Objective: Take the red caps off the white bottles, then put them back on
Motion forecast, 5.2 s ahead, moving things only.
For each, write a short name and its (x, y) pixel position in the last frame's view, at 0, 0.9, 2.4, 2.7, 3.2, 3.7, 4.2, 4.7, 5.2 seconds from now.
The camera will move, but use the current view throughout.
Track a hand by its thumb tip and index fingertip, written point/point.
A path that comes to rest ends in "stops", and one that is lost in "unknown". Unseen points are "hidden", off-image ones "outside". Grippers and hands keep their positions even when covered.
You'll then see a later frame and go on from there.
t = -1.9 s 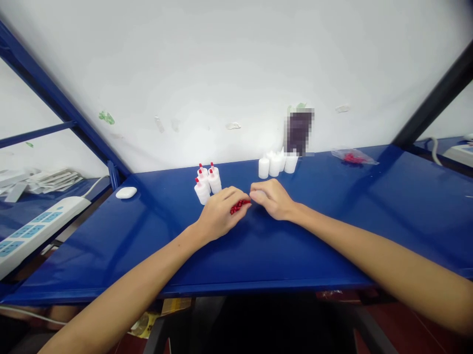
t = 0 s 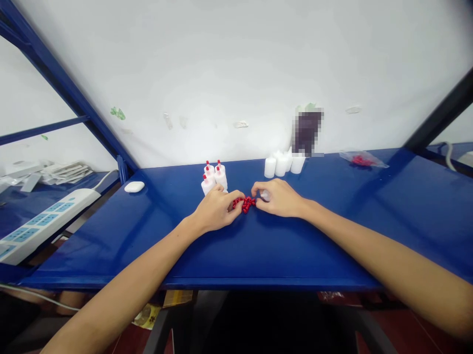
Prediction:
white plastic bottle: (265, 196) (262, 199) hidden hidden hidden (255, 199) (224, 186) (221, 183) hidden
left hand: (241, 202)/(244, 201) (241, 203)/(244, 206) (250, 210)/(247, 212) (248, 207)/(246, 212) (252, 212)/(252, 212) (243, 199)/(246, 195) (218, 186)/(219, 181) (217, 185)/(221, 178) (229, 192)/(234, 187)
right hand: (258, 201)/(254, 199) (254, 207)/(254, 204) (247, 206)/(256, 213) (246, 204)/(258, 210) (251, 209)/(252, 211) (246, 204)/(248, 203) (261, 187)/(253, 191) (261, 182)/(255, 190) (266, 182)/(260, 191)

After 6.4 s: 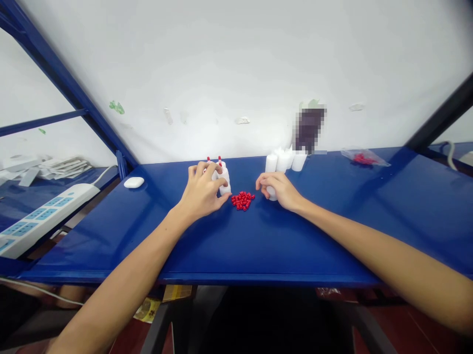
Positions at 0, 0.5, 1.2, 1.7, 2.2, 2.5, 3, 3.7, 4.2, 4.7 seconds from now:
white plastic bottle: (271, 192) (270, 193) (266, 192) (264, 195) (261, 199) (259, 202) hidden hidden (228, 173) (225, 182)
left hand: (228, 192)/(224, 187) (232, 186)/(229, 178) (249, 207)/(239, 215) (245, 210)/(246, 205) (251, 208)/(251, 205) (251, 207)/(251, 208) (250, 206)/(250, 209) (254, 209)/(259, 208) (223, 177)/(227, 172) (221, 177)/(229, 172)
right hand: (261, 181)/(259, 191) (261, 183)/(259, 191) (260, 184)/(259, 196) (259, 192)/(258, 201) (260, 198)/(255, 201) (256, 206)/(250, 201) (247, 205)/(246, 198) (251, 208)/(239, 196) (251, 187)/(248, 178) (252, 187)/(248, 182)

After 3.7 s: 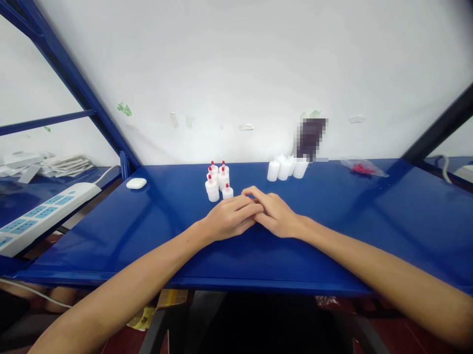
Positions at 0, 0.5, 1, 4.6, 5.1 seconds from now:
left hand: (257, 215)/(262, 214) (227, 182)/(232, 177) (225, 182)/(232, 177) unknown
right hand: (253, 213)/(242, 201) (255, 193)/(251, 183) (255, 192)/(251, 187) (276, 178)/(269, 177) (275, 178)/(268, 178)

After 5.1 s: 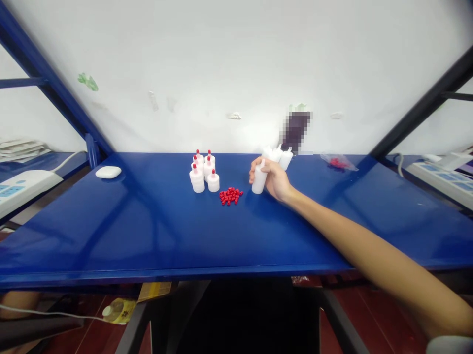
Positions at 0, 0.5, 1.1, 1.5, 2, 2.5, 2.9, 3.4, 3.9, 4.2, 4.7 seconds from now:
white plastic bottle: (259, 179) (256, 182) (256, 183) (247, 192) (249, 195) (204, 173) (201, 174) hidden hidden hidden hidden
white plastic bottle: hidden hidden hidden hidden hidden (257, 187) (259, 187) (256, 191) (256, 191) (253, 192) (249, 195)
right hand: (261, 170)/(254, 170) (256, 176)/(247, 171) (249, 179)/(242, 179) (240, 193)/(242, 200) (233, 197)/(242, 208) (250, 168)/(250, 188) (252, 166)/(249, 189) (247, 175)/(248, 195) (247, 171)/(246, 193) (245, 178)/(251, 197) (238, 194)/(241, 203)

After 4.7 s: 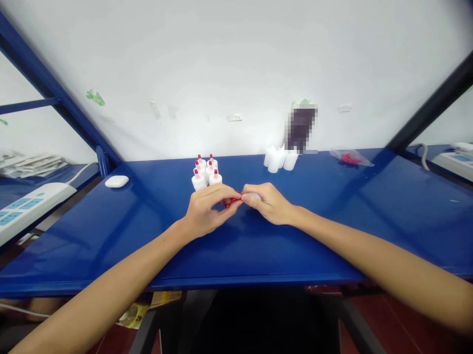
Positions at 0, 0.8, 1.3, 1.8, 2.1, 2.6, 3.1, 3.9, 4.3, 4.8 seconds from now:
white plastic bottle: (253, 198) (252, 213) (208, 203) (201, 204) hidden hidden hidden hidden hidden hidden
white plastic bottle: hidden hidden hidden (254, 196) (254, 191) (254, 196) (254, 195) (248, 205) hidden hidden
left hand: (240, 203)/(242, 202) (245, 220)/(249, 220) (214, 197)/(204, 202) (203, 202)/(205, 199) (215, 198)/(217, 196) (220, 201)/(226, 186) (231, 204)/(238, 192) (239, 201)/(241, 200) (242, 206)/(243, 207) (244, 209)/(246, 210)
right hand: (241, 197)/(245, 206) (236, 219)/(251, 221) (241, 196)/(250, 206) (240, 196)/(241, 198) (244, 189)/(244, 192) (251, 198)/(246, 195) (246, 196)/(245, 197) (237, 197)/(245, 211) (234, 207)/(246, 216) (233, 209)/(247, 217)

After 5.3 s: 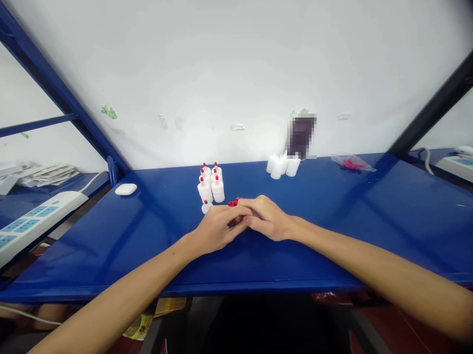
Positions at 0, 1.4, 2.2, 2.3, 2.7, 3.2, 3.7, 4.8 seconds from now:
left hand: (248, 218)/(250, 219) (230, 214)/(229, 215) (230, 219)/(228, 218) (229, 220)/(228, 221) (236, 208)/(246, 202) (250, 214)/(250, 212) (247, 212)/(248, 211) (254, 278)/(260, 281)
right hand: (238, 218)/(241, 222) (253, 190)/(252, 200) (252, 190)/(254, 203) (253, 189)/(254, 203) (252, 194)/(255, 217) (243, 210)/(252, 226) (242, 211)/(238, 209) (247, 219)/(244, 218)

